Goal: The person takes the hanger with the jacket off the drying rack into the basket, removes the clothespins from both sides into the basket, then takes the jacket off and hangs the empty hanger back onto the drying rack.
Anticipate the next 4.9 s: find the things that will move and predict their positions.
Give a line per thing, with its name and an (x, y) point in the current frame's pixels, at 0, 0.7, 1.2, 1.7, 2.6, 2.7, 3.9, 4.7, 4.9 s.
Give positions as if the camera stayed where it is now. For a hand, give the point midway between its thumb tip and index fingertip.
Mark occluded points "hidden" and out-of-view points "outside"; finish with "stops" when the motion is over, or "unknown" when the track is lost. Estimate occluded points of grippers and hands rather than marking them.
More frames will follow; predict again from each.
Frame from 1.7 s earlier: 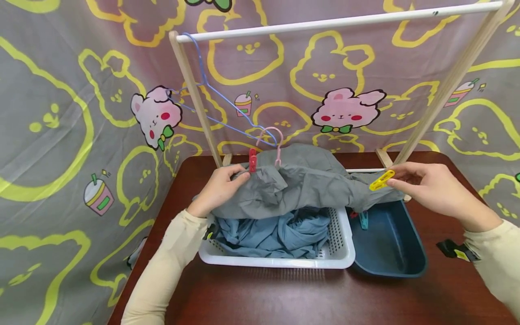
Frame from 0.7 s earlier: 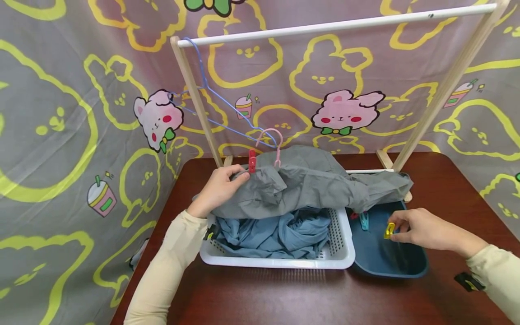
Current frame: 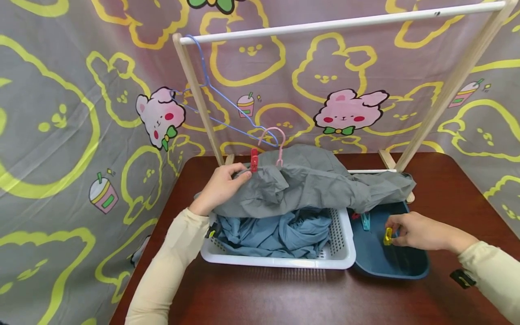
yellow clothespin: (388, 237) (380, 228) stops
red clothespin: (254, 161) (254, 161) (254, 161) (254, 161) (266, 167) (266, 167) (261, 158) (261, 161) (262, 166)
pink hanger: (279, 162) (279, 162) (279, 162) (279, 162) (278, 148) (279, 147) (297, 158) (296, 157) (298, 150)
grey jacket: (301, 183) (301, 183) (301, 183) (301, 183) (287, 198) (287, 199) (313, 176) stops
left hand: (250, 176) (249, 176) (254, 175) (254, 177) (260, 182) stops
right hand: (389, 239) (387, 232) (389, 231) (362, 217) (268, 168) (266, 169) (259, 159) (255, 161) (256, 168)

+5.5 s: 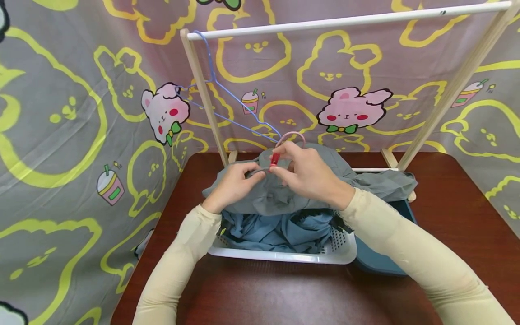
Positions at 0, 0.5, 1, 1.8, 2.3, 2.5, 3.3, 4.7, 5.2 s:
red clothespin: (275, 160) (310, 176) (364, 191) (376, 227) (370, 240) (368, 237) (373, 239) stops
pink hanger: (302, 144) (291, 165) (291, 164) (292, 163) (292, 163) (292, 163) (292, 163) (289, 153) (292, 147)
grey jacket: (288, 195) (302, 188) (306, 183) (309, 182) (309, 182) (309, 182) (309, 182) (307, 176) (305, 173)
left hand: (261, 177) (262, 174) (261, 172) (261, 172) (261, 172) (261, 173) (263, 173) (258, 163) (261, 155)
right hand: (271, 163) (308, 171) (361, 189) (369, 227) (368, 233) (367, 232) (373, 235) (364, 161) (340, 163)

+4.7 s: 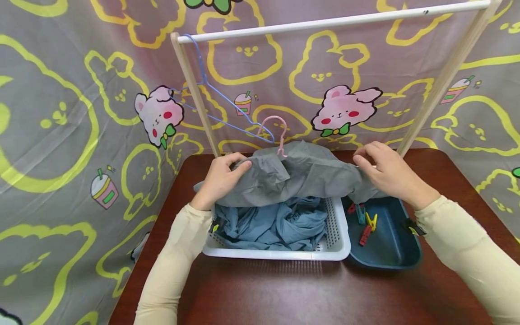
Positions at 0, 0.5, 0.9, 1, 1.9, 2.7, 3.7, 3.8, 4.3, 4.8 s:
pink hanger: (281, 153) (284, 147) (280, 145) (280, 146) (294, 139) (277, 141) (278, 141) (274, 141) (270, 142) (264, 141)
left hand: (250, 164) (253, 155) (261, 159) (260, 159) (252, 160) (251, 155) (252, 154) (248, 152) (248, 154) (262, 151)
right hand: (354, 160) (331, 162) (329, 157) (329, 156) (339, 152) (348, 154) (321, 152) (328, 150) (337, 153) (328, 153)

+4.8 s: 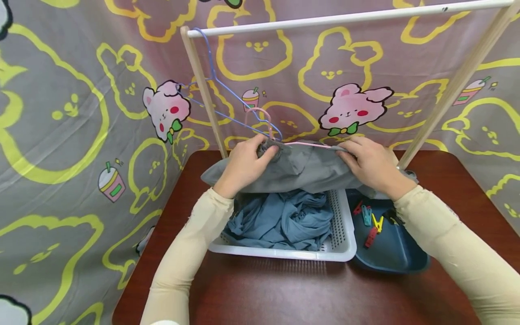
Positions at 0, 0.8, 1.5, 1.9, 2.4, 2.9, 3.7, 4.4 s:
pink hanger: (272, 139) (270, 137) (265, 141) (262, 140) (259, 138) (257, 138) (251, 134) (257, 135)
grey jacket: (301, 169) (303, 166) (304, 170) (304, 170) (305, 170) (305, 171) (305, 175) (296, 178)
left hand: (270, 149) (264, 145) (269, 149) (266, 148) (264, 147) (261, 145) (258, 137) (264, 140)
right hand: (337, 153) (362, 148) (359, 153) (362, 149) (365, 156) (366, 159) (348, 169) (308, 195)

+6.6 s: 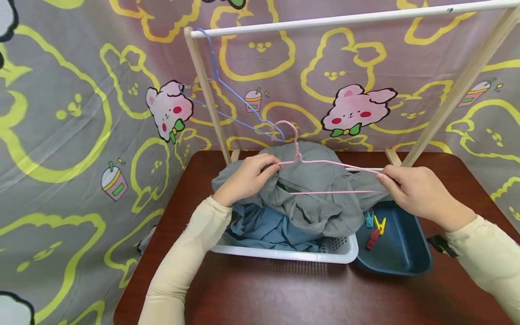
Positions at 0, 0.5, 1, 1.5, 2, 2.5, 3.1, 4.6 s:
pink hanger: (298, 161) (319, 149) (340, 143) (348, 144) (362, 142) (375, 128) (374, 117) (352, 49)
left hand: (281, 168) (269, 170) (260, 174) (254, 178) (257, 192) (257, 177) (203, 96) (210, 93)
right hand: (380, 183) (400, 177) (425, 173) (434, 175) (453, 169) (461, 167) (453, 158) (423, 95)

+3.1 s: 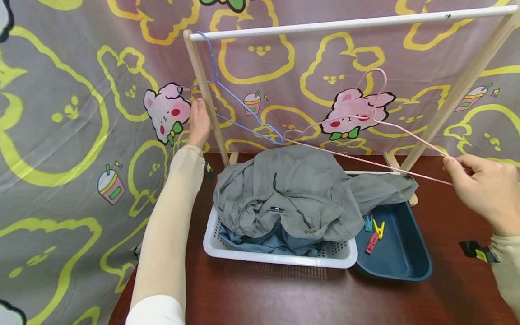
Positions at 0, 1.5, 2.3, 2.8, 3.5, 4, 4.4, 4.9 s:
pink hanger: (373, 121) (352, 53) (308, 74) (302, 73) stops
left hand: (202, 98) (209, 96) (209, 96) (209, 96) (203, 102) (237, 157) (252, 172) (261, 153)
right hand: (451, 162) (422, 100) (371, 110) (363, 122) (384, 160) (380, 188) (373, 186) (355, 166)

